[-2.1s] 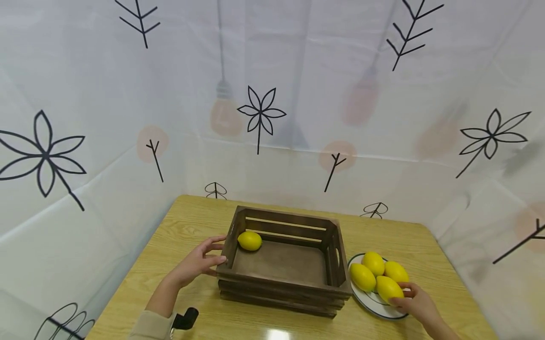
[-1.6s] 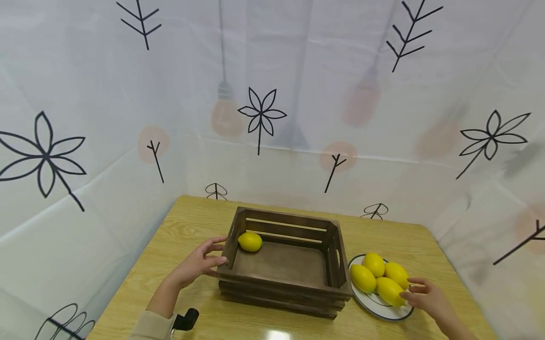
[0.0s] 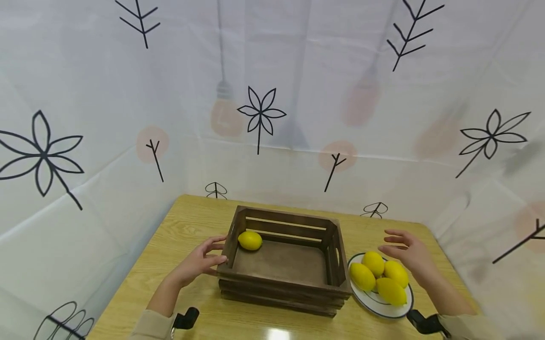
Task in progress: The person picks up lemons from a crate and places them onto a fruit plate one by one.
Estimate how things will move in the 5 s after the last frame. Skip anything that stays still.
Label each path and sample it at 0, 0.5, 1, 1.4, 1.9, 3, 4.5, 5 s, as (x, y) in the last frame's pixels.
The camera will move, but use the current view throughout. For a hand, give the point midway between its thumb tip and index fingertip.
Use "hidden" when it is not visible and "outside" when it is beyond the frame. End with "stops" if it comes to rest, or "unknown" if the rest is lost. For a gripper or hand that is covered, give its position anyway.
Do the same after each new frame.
right hand: (390, 240) (380, 231) (368, 224) (359, 220) (343, 215) (309, 209) (268, 236) (264, 240)

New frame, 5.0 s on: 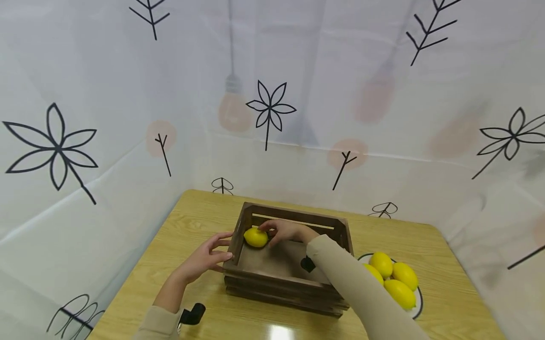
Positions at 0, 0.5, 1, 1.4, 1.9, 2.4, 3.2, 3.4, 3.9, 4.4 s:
yellow lemon: (256, 237) (246, 258) (247, 255) (251, 248) (257, 236) (274, 228) (310, 228) (320, 228) (340, 235) (358, 242)
right hand: (271, 238) (256, 256) (255, 258) (259, 250) (265, 238) (281, 231) (317, 229) (326, 230) (349, 237) (367, 243)

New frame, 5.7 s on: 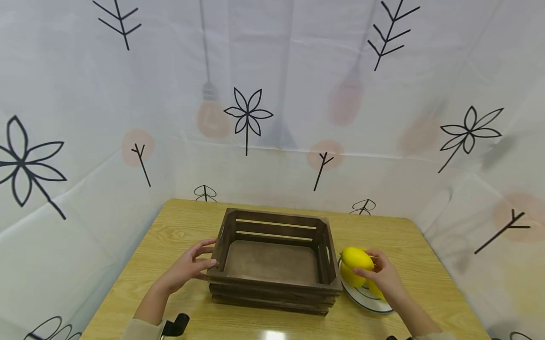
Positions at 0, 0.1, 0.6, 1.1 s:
yellow lemon: (358, 260) (358, 262) (357, 275) (361, 289)
right hand: (367, 262) (368, 265) (369, 278) (371, 290)

